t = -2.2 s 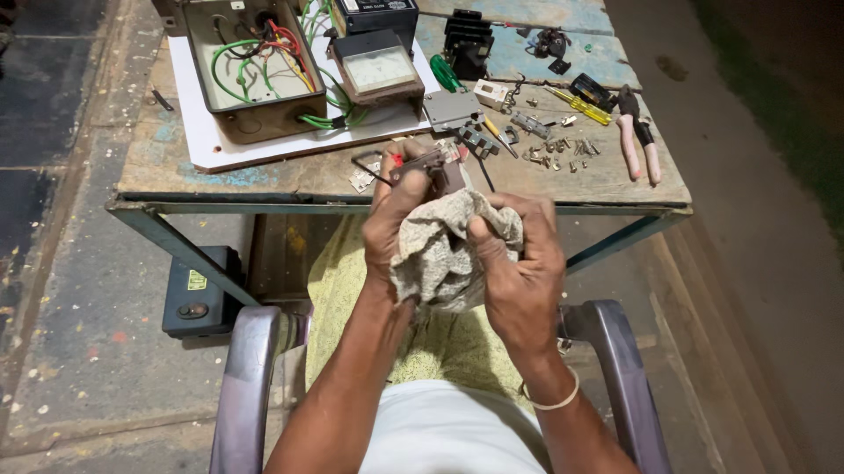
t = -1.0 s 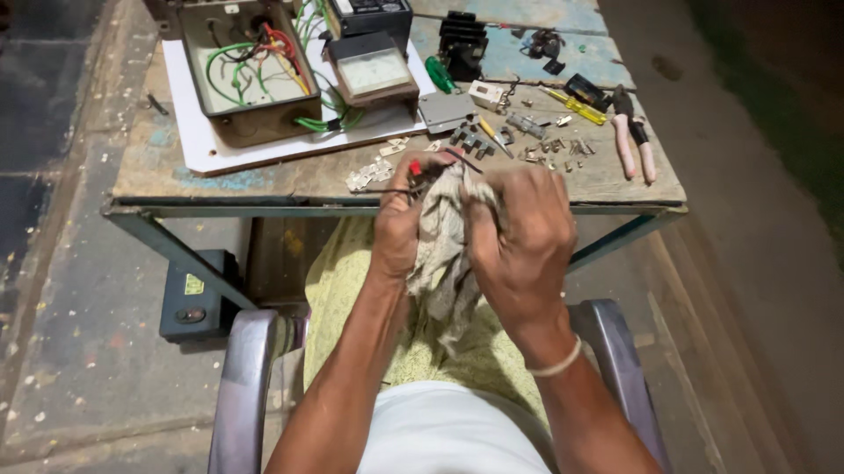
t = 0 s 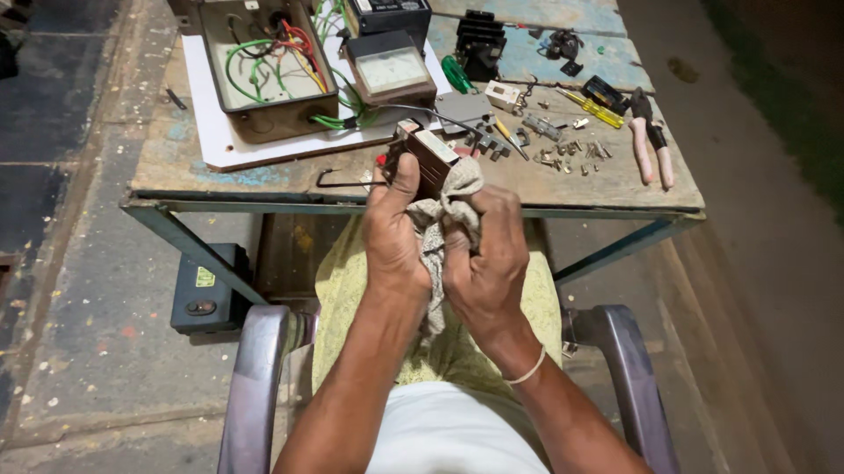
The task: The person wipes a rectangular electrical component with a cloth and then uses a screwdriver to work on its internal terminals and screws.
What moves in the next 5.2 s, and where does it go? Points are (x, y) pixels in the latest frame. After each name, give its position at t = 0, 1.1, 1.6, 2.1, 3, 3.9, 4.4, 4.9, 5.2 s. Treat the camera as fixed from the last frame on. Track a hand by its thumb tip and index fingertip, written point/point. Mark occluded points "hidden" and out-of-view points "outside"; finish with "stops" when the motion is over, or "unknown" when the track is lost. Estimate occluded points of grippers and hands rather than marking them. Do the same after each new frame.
rectangular black and brown electrical component: (425, 161) (437, 179) (424, 167) (434, 177) (423, 171) (427, 178) (421, 172) (440, 178) (456, 173)
grey-beige cloth rag: (442, 237) (462, 244) (456, 257) (457, 259) (488, 220) (471, 205) (495, 212) (462, 267) (474, 261)
left hand: (409, 158)/(436, 147) (433, 174)/(420, 157) (411, 173)/(396, 156) (429, 177)/(412, 157) (413, 174)/(406, 156) (419, 175)/(404, 160) (396, 165)/(407, 149) (411, 172)/(411, 151) (431, 181)/(424, 145)
right hand: (461, 216)/(470, 194) (480, 185)/(482, 182) (477, 208)/(472, 200) (476, 190)/(485, 175) (536, 178)/(541, 170) (487, 189)/(504, 176) (524, 197)/(547, 178) (465, 210)/(473, 182) (489, 204)/(503, 183)

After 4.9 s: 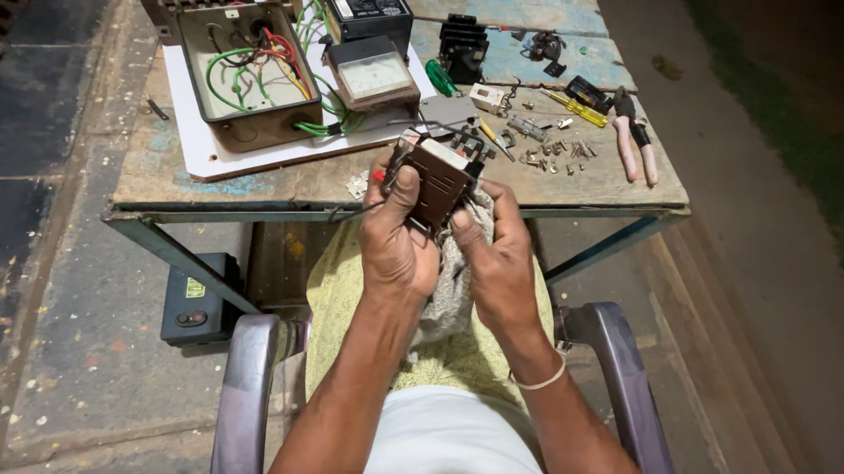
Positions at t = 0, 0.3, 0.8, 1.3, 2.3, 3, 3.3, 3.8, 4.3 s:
rectangular black and brown electrical component: (433, 182) (448, 177) (489, 173) (461, 202) (450, 191) (431, 185) (416, 181) (442, 201) (441, 176)
grey-beige cloth rag: (456, 270) (468, 263) (499, 243) (484, 242) (474, 252) (503, 249) (467, 259) (468, 251) (479, 201)
left hand: (403, 176)/(403, 156) (423, 185)/(416, 149) (360, 191)/(439, 155) (422, 202)/(440, 178) (422, 207)/(416, 173) (385, 187)/(419, 160) (371, 190)/(419, 148) (403, 209)/(441, 176) (401, 180)/(438, 153)
right hand: (457, 213)/(465, 185) (481, 207)/(495, 185) (534, 183)/(542, 159) (505, 182)/(506, 172) (492, 176)/(499, 167) (537, 176)/(547, 174) (490, 189)/(498, 185) (474, 166)/(474, 168) (569, 109)/(570, 97)

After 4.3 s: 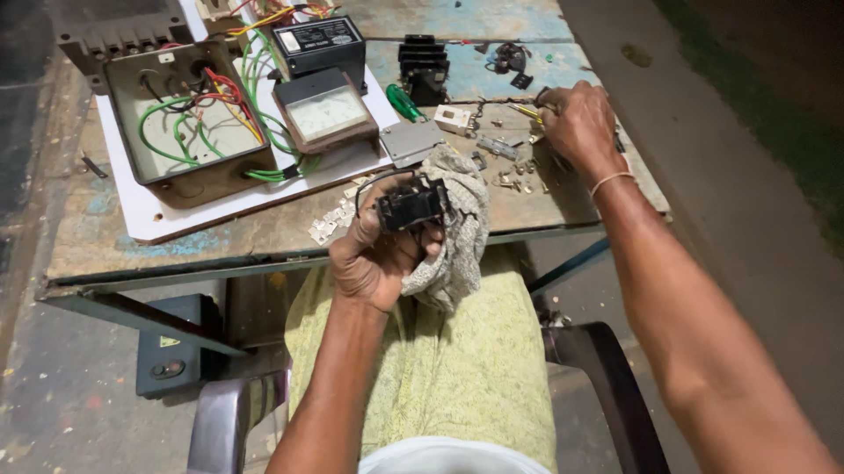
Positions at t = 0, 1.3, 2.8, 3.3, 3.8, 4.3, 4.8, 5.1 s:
rectangular black and brown electrical component: (413, 207) (391, 209) (392, 210) (396, 209) (395, 210) (395, 212) (401, 213) (402, 210)
grey-beige cloth rag: (455, 230) (432, 247) (428, 256) (432, 257) (431, 258) stops
yellow-handled screwdriver: (543, 117) (534, 172) (484, 213) (489, 209) (484, 211) (487, 209) (484, 210) (473, 228)
left hand: (368, 218)/(408, 179) (338, 217)/(389, 188) (341, 221)/(390, 187) (344, 221)/(391, 185) (345, 219)/(392, 186) (344, 218)/(391, 187) (350, 223)/(393, 188) (352, 222)/(393, 186)
right hand: (545, 112)/(545, 100) (489, 177)/(473, 166) (439, 212)/(436, 205) (441, 213)/(440, 208) (439, 214)/(438, 209) (438, 213)/(437, 208) (435, 206)/(439, 197) (430, 212)/(441, 203)

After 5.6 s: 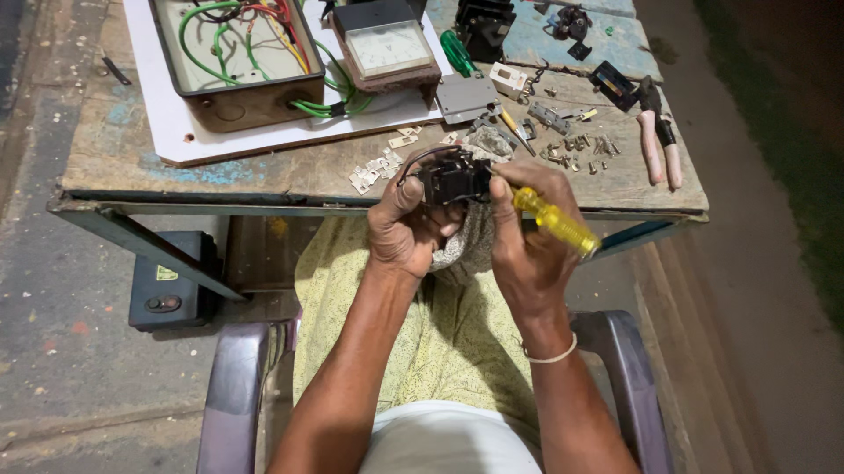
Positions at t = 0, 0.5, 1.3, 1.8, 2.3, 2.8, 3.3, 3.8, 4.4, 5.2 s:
yellow-handled screwdriver: (545, 215) (581, 219) (568, 210) (565, 215) (565, 216) (559, 205) (563, 209) (555, 212) (565, 205) (563, 186)
right hand: (491, 181)/(499, 172) (518, 196)/(524, 190) (505, 191)/(512, 186) (504, 192)/(512, 188) (503, 194)/(509, 190) (503, 180)/(509, 175) (502, 181)/(508, 179) (500, 185)/(507, 178) (507, 183)/(511, 185) (504, 164)/(508, 164)

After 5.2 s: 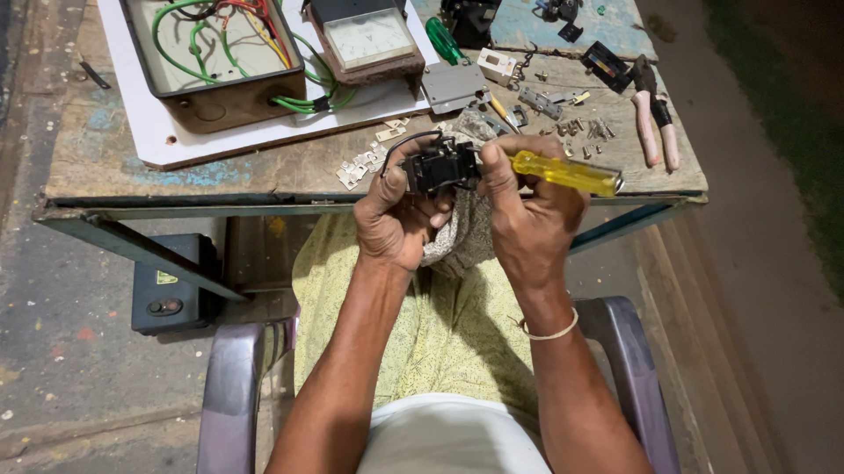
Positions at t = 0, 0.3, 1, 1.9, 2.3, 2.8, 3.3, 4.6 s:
grey-beige cloth rag: (464, 221) (466, 215) (463, 222) (460, 213) (450, 224) stops
yellow-handled screwdriver: (554, 170) (555, 200) (553, 183) (561, 198) (523, 182) (513, 202) (512, 193) (523, 201)
right hand: (491, 150)/(496, 149) (494, 169)/(501, 171) (494, 160)/(498, 163) (490, 178)/(496, 179) (453, 167)/(458, 168) (448, 175)/(454, 178) (445, 169)/(453, 173) (456, 179)/(462, 180)

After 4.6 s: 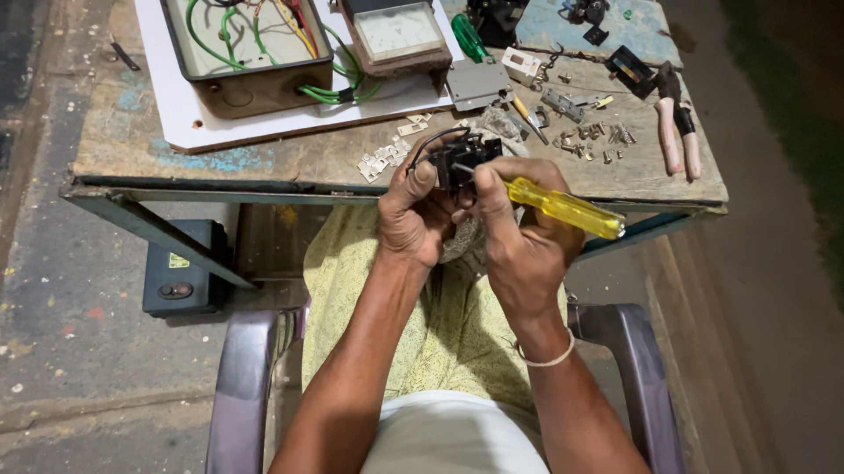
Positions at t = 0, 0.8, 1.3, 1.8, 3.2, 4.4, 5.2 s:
grey-beige cloth rag: (468, 226) (484, 193) (494, 198) (525, 191) (531, 220) (504, 198) (525, 228)
yellow-handled screwdriver: (550, 203) (539, 220) (550, 225) (598, 220) (604, 230) (559, 208) (610, 249)
left hand: (426, 165)/(456, 134) (423, 163)/(455, 135) (405, 158)/(449, 135) (405, 166)/(452, 135) (413, 156)/(453, 121) (436, 163)/(463, 128) (413, 153)/(453, 122)
right hand: (483, 176)/(490, 178) (475, 194)/(479, 197) (516, 185)/(545, 162) (562, 183)/(572, 178) (567, 176)/(584, 170) (531, 155)/(551, 141) (553, 178)/(579, 184)

